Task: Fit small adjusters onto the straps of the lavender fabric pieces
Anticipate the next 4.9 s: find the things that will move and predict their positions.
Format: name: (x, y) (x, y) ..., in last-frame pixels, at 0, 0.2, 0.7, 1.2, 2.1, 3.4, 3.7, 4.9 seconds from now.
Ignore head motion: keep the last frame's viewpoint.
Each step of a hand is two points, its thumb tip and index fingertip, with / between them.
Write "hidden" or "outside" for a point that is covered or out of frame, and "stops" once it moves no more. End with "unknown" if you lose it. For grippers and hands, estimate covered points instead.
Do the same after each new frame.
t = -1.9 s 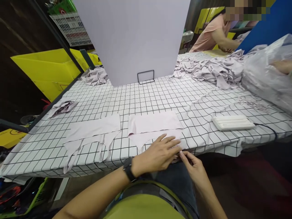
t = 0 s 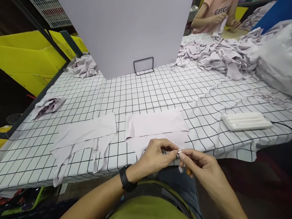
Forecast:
lavender strapped fabric top: (156, 128) (156, 127) (157, 124) (156, 124) (156, 126) (156, 132) (155, 136) (149, 144)
small orange-handled tool: (188, 171) (186, 169) (181, 151) (177, 136) hidden hidden hidden hidden
left hand: (177, 152)/(181, 155) (173, 150)/(177, 153) (168, 137)/(170, 134) (167, 128)/(169, 131) (165, 132)/(166, 134) (144, 149)/(143, 142) (147, 153)/(143, 142) (146, 190)/(150, 189)
right hand: (179, 154)/(174, 155) (176, 153)/(171, 154) (177, 142)/(177, 145) (171, 125)/(173, 132) (170, 134)/(172, 139) (136, 170)/(140, 168) (141, 195)/(143, 195) (149, 188)/(147, 185)

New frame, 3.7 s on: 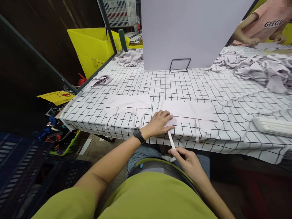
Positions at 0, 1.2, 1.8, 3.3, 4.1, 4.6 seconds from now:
lavender strapped fabric top: (188, 113) (189, 111) (188, 109) stops
left hand: (175, 128)/(172, 120) (183, 138)/(186, 138) (182, 135)/(181, 135) (177, 124)/(177, 126) (175, 112)/(175, 115) (176, 113)/(175, 117)
right hand: (170, 149)/(168, 155) (185, 137)/(178, 142) (185, 127)/(177, 137) (179, 126)/(178, 131) (177, 112)/(179, 119) (178, 110)/(181, 117)

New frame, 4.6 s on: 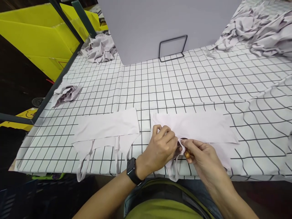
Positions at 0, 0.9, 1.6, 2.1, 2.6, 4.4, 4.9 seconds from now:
lavender strapped fabric top: (194, 133) (191, 132) (187, 126) (208, 90) (136, 132) hidden hidden
bunch of lavender fabric pieces: hidden hidden hidden hidden hidden outside (290, 33)
left hand: (177, 141)/(175, 145) (167, 142)/(173, 144) (152, 117)/(151, 117) (127, 94)/(127, 87) outside unknown
right hand: (179, 140)/(184, 150) (177, 148)/(187, 163) (224, 114)/(226, 117) unknown

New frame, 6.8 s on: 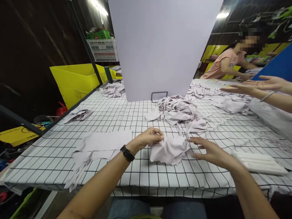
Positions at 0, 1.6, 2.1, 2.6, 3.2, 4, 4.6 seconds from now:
lavender strapped fabric top: (170, 150) (170, 143) (168, 152) (168, 154) (167, 165) (165, 134) (167, 156)
left hand: (169, 139)/(164, 139) (153, 147)/(146, 150) (156, 164)/(145, 167) (177, 182)/(171, 188) (164, 139)/(168, 138) (147, 114)/(153, 118) (142, 139)/(147, 140)
right hand: (189, 149)/(185, 138) (191, 118)/(194, 123) (174, 119)/(180, 124) (142, 125)/(148, 125) (168, 139)/(164, 136) (176, 137)/(177, 142) (191, 143)/(189, 142)

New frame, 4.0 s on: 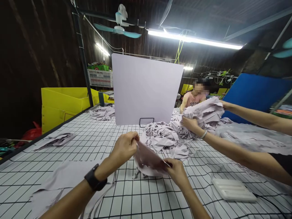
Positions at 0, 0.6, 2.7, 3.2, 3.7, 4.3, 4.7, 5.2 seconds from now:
lavender strapped fabric top: (150, 161) (153, 188) (195, 158) hidden outside (156, 188) (152, 188) (152, 187)
left hand: (134, 140)/(138, 144) (127, 168)/(132, 168) (128, 124)/(129, 123) (114, 196)/(123, 189) (119, 203)/(122, 198) (160, 185)/(166, 183) (187, 215)/(187, 198) (187, 214)/(187, 196)
right hand: (161, 163)/(161, 169) (175, 171)/(174, 169) unknown

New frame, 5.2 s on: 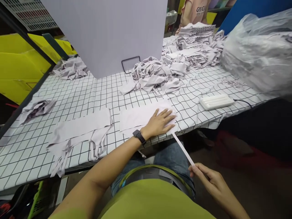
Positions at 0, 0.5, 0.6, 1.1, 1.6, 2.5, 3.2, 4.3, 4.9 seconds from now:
small orange-handled tool: hidden (214, 201) (212, 197) (186, 155) (169, 127) hidden (165, 122) hidden hidden
left hand: (175, 126)/(176, 117) (174, 126)/(175, 116) (174, 125)/(175, 116) (154, 121)/(157, 119) (159, 119)/(157, 121) (158, 117)/(159, 119) (160, 117)/(157, 123) (140, 138)/(140, 134) (140, 137)/(139, 135)
right hand: (192, 167)/(191, 178) (222, 192)/(212, 190) (230, 192)/(214, 187) (182, 141)/(177, 137) (165, 119)/(166, 123) (161, 114)/(163, 119) (158, 112)/(164, 121) (144, 162)/(146, 168) (174, 176)/(169, 168)

